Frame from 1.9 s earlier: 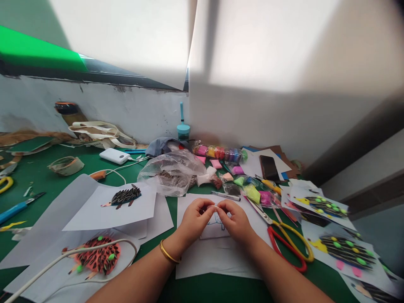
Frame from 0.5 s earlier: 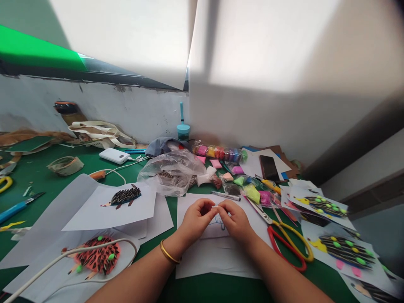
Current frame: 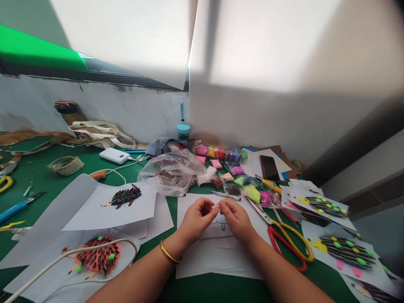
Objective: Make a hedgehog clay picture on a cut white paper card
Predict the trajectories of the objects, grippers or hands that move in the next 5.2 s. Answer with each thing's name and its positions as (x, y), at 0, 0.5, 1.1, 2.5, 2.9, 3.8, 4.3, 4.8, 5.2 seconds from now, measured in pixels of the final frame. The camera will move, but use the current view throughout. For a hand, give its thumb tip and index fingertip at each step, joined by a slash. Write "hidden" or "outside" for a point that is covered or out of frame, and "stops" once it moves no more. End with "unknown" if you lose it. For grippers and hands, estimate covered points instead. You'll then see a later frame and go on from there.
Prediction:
small peach clay piece: (217, 206) (217, 206) (216, 209) (212, 219) (211, 210) (210, 215) stops
left hand: (220, 210)/(214, 207) (220, 210)/(214, 212) (220, 211)/(215, 215) (207, 228)/(209, 226) (212, 213)/(208, 211) (211, 212)/(207, 204) (212, 214)/(207, 203) (216, 219)/(209, 202) (213, 214)/(206, 200)
right hand: (220, 206)/(217, 210) (220, 205)/(217, 208) (218, 207)/(218, 212) (215, 213)/(212, 215) (214, 208)/(213, 212) (210, 219)/(207, 209) (208, 221)/(205, 215) (208, 224)/(202, 216) (209, 221)/(206, 214)

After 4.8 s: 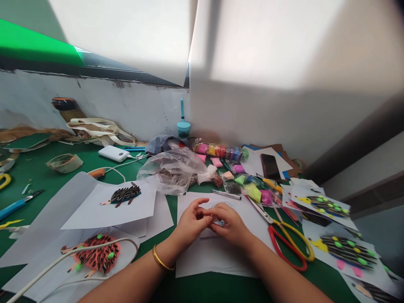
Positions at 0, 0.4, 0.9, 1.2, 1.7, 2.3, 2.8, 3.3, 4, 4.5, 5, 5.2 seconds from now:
left hand: (216, 218)/(209, 201) (213, 214)/(207, 199) (212, 212)/(207, 200) (211, 210)/(207, 202) (211, 214)/(210, 216) (206, 222)/(213, 222) (208, 225)/(214, 222) stops
right hand: (208, 223)/(202, 215) (209, 220)/(206, 213) (209, 218)/(208, 212) (214, 211)/(213, 213) (217, 207)/(215, 206) (215, 211)/(210, 206) (223, 210)/(218, 209) (220, 216)/(212, 213) stops

